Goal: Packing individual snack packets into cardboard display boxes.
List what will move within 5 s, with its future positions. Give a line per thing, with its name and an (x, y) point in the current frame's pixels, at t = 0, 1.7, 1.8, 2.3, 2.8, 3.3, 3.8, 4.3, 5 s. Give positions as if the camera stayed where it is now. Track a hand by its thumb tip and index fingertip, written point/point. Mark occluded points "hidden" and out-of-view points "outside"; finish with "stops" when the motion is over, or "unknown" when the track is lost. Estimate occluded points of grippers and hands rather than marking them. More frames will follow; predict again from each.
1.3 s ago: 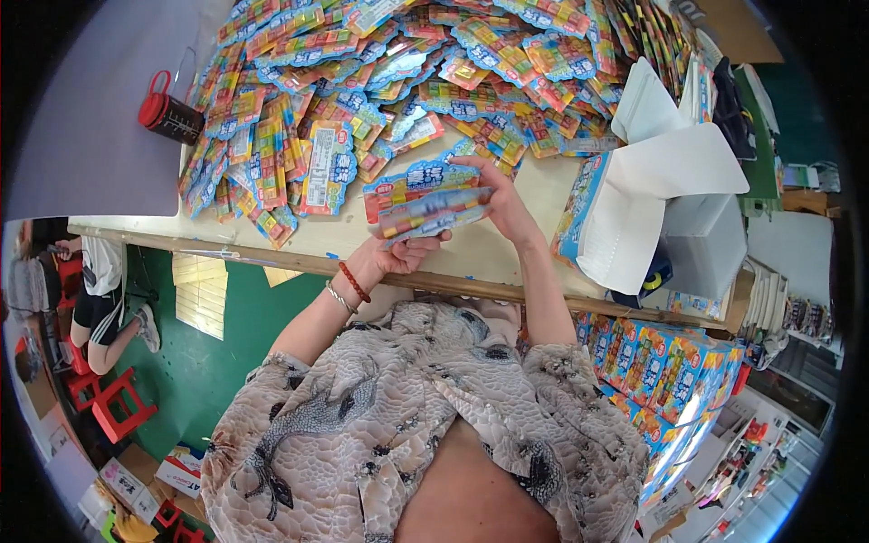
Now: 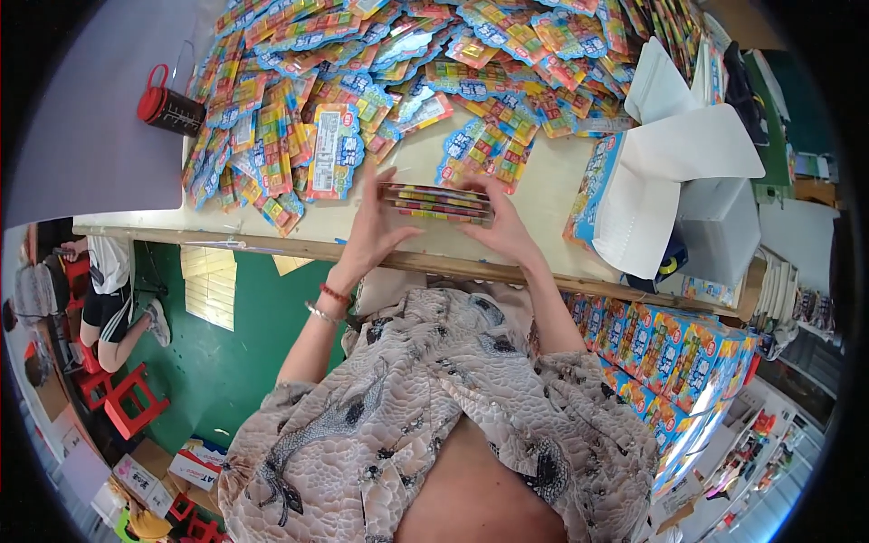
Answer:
stack of colorful snack packets: (434, 202) (353, 226) (356, 226) (375, 215) (385, 216) (418, 205) (424, 212) (422, 208) (422, 201)
colorful snack packet: hidden (311, 136) (317, 134) (375, 184) hidden hidden hidden hidden hidden
colorful snack packet: hidden (261, 116) (261, 116) (261, 116) (307, 99) (414, 169) (428, 182) hidden hidden
colorful snack packet: (500, 30) (500, 30) (500, 30) (500, 30) (500, 30) (500, 30) (492, 26) (443, 81) hidden
left hand: (417, 226)/(373, 159) (348, 250)/(328, 220) (350, 249)/(331, 218) (367, 240)/(348, 197) (383, 245)/(357, 206) (404, 233)/(390, 170) (407, 239)/(407, 184) (406, 236)/(405, 184) (405, 237)/(402, 172)
right hand: (460, 228)/(465, 172) (344, 162)/(303, 136) (354, 162)/(316, 134) (356, 167)/(351, 158) (329, 117)/(347, 70) (451, 175)/(442, 160) (493, 48)/(514, 18) (465, 88)/(454, 44) (482, 84)/(490, 90)

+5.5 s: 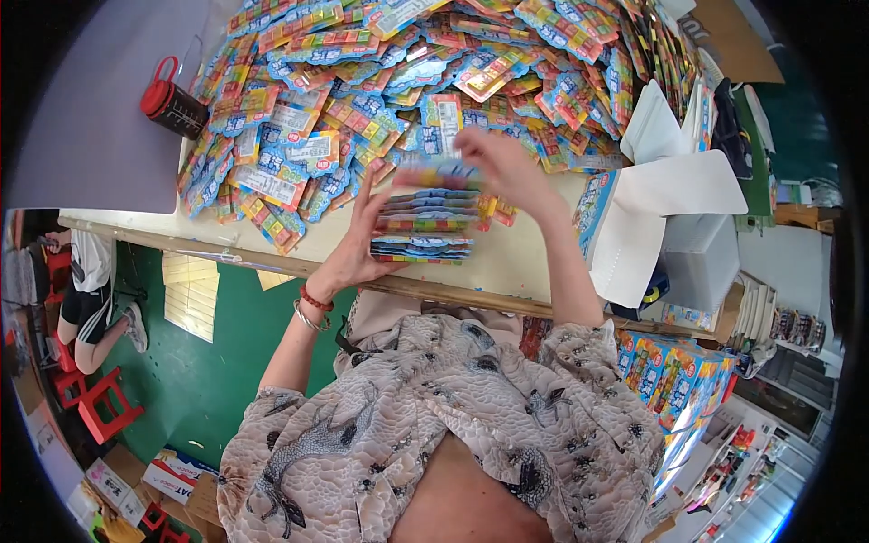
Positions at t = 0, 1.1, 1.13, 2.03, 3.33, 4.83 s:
stack of colorful snack packets: (425, 227) (423, 228) (423, 226) (411, 235) (413, 228) (621, 254)
left hand: (409, 265)/(398, 188) (405, 257)/(371, 159) (405, 257)/(371, 159) (391, 269)/(363, 176) (392, 260)/(381, 164) (596, 260)/(622, 208)
right hand: (471, 155)/(461, 142) (430, 174)/(430, 167) (432, 171)/(430, 163) (467, 227)/(453, 193) (464, 232)/(466, 199) (628, 293)/(633, 286)

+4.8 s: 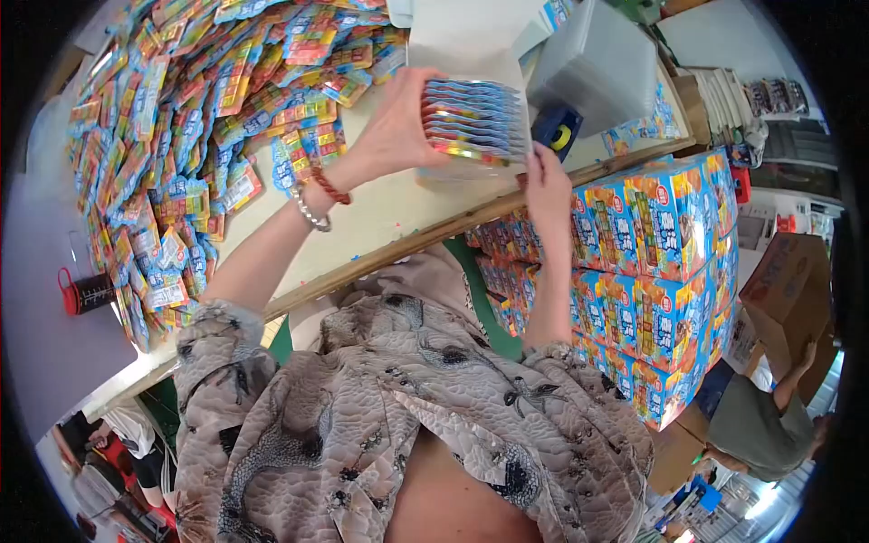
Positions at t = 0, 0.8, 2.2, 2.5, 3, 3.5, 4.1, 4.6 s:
stack of colorful snack packets: (470, 122) (459, 142) (463, 155) (460, 168) (460, 153) (470, 127) (447, 116) (447, 116)
open cardboard display box: (467, 98) (455, 118) (455, 129) (451, 131) (471, 114) (477, 91) (464, 93) (464, 93)
left hand: (446, 149)/(432, 79) (433, 172)/(441, 98) (443, 194)/(433, 122) (416, 193)/(427, 130) (417, 153)/(428, 106) (442, 145)/(461, 82) (201, 61)/(209, 61) (222, 74)/(215, 73)
right hand: (528, 153)/(533, 142) (475, 185)/(470, 95) (480, 192)/(476, 186) (473, 207)/(473, 200) (522, 129)/(524, 123) (518, 77)/(542, 67) outside outside

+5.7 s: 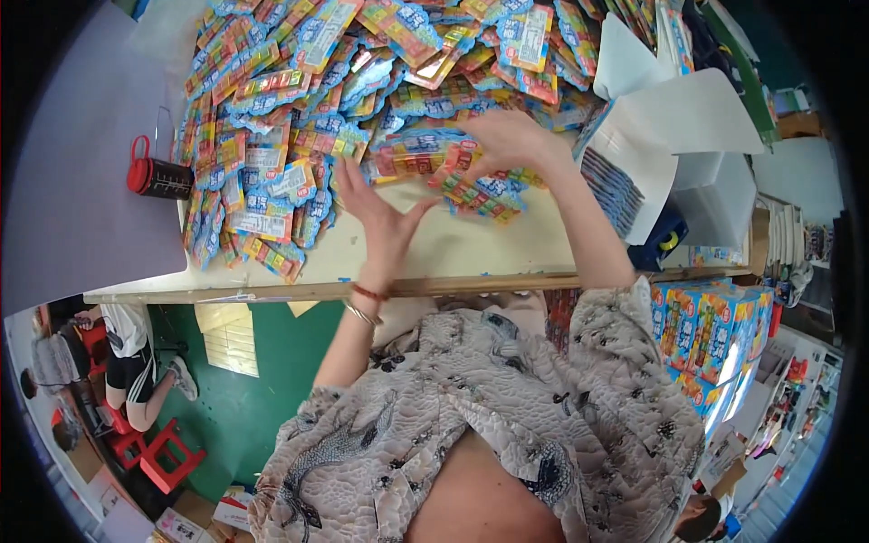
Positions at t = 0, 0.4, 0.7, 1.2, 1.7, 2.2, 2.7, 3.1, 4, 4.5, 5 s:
stack of colorful snack packets: (424, 153) (454, 191) (474, 202) (472, 225) (466, 216) (462, 197) (426, 177) (422, 186) (407, 207) (426, 212) (421, 219)
left hand: (432, 194)/(355, 158) (457, 243)/(427, 165) (461, 241)/(420, 165) (458, 260)/(422, 198) (439, 231)/(439, 187) (423, 179)/(422, 175) (379, 177)/(377, 176) (381, 186)/(382, 180) (387, 224)/(380, 197) (413, 239)/(401, 179) (405, 241)/(393, 206)
right hand: (471, 180)/(459, 130) (480, 215)/(467, 144) (500, 226)/(498, 158) (494, 236)/(506, 189) (502, 227)/(496, 218) (490, 225)/(487, 215) (499, 224)/(490, 210) (478, 207)/(477, 192) (437, 228)/(436, 188) (452, 226)/(445, 199) (486, 235)/(496, 193)

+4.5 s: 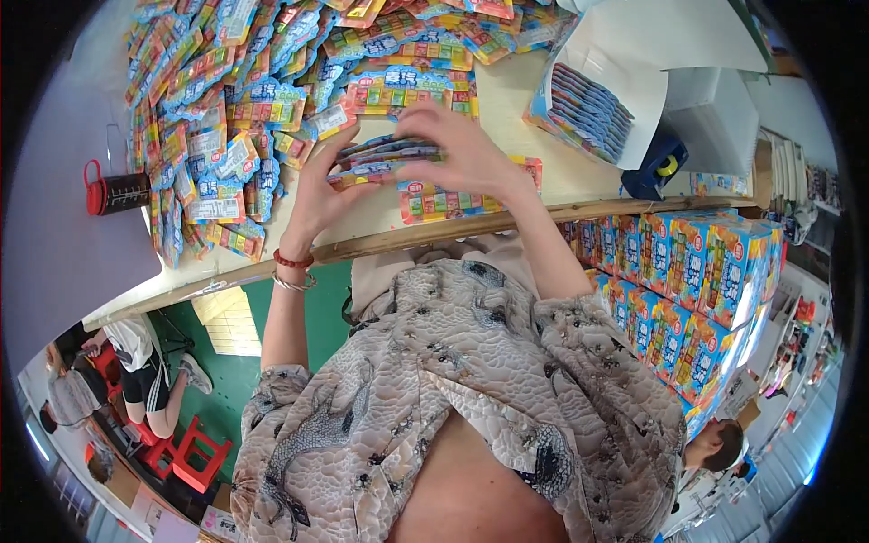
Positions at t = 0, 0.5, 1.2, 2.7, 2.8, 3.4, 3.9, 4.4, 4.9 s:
stack of colorful snack packets: (384, 157) (382, 166) (349, 190) (397, 181) (399, 179) (403, 191) (399, 195) (400, 199) (407, 195)
colorful snack packet: (448, 200) (448, 200) (460, 155) hidden hidden hidden hidden hidden hidden
colorful snack packet: (502, 175) (502, 175) (499, 145) (420, 153) (420, 153) hidden hidden hidden hidden
colorful snack packet: (399, 90) (399, 90) (399, 90) (397, 87) (397, 88) (404, 154) (395, 162) (390, 164) hidden
colorful snack packet: hidden hidden hidden hidden hidden (436, 52) (428, 50) (434, 133) hidden
left hand: (376, 189)/(354, 127) (368, 192)/(349, 157) (337, 220)/(313, 181) (375, 219)/(367, 167) (376, 217)/(368, 165) (386, 214)/(368, 155) (381, 227)/(367, 164) (392, 228)/(354, 148) (390, 228)/(376, 164)
right hand: (413, 168)/(402, 140) (453, 173)/(461, 125) (491, 178)/(489, 155) (421, 94)/(437, 53) (422, 96)/(438, 57) (463, 88)/(480, 78) (427, 68)/(454, 34) (456, 124)/(459, 114) (432, 94)/(446, 63)

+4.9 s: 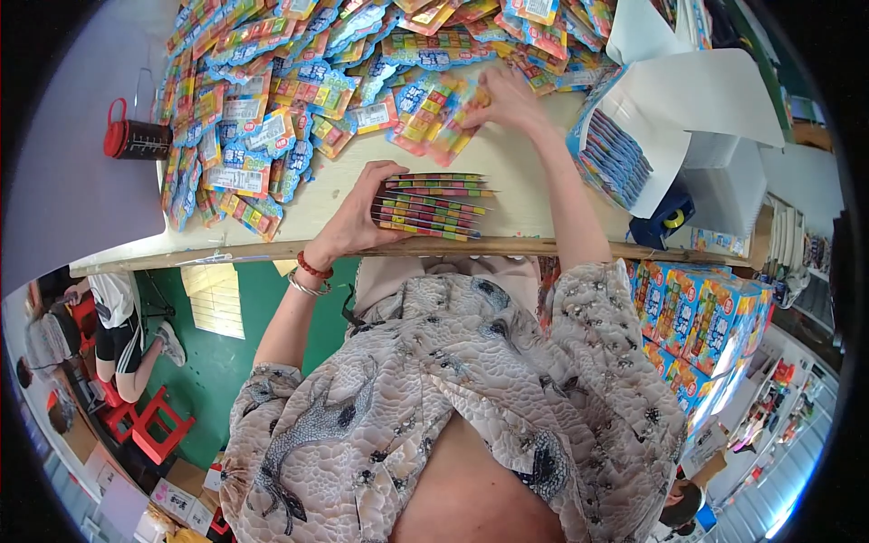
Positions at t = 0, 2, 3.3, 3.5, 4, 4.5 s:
left hand: (408, 234)/(407, 169) (418, 232)/(401, 153) (422, 233)/(385, 140) unknown
right hand: (468, 113)/(486, 86) (511, 178)/(489, 158) (488, 199)/(481, 165) (485, 196)/(482, 163) (489, 190)/(488, 161) (495, 167)/(491, 145)

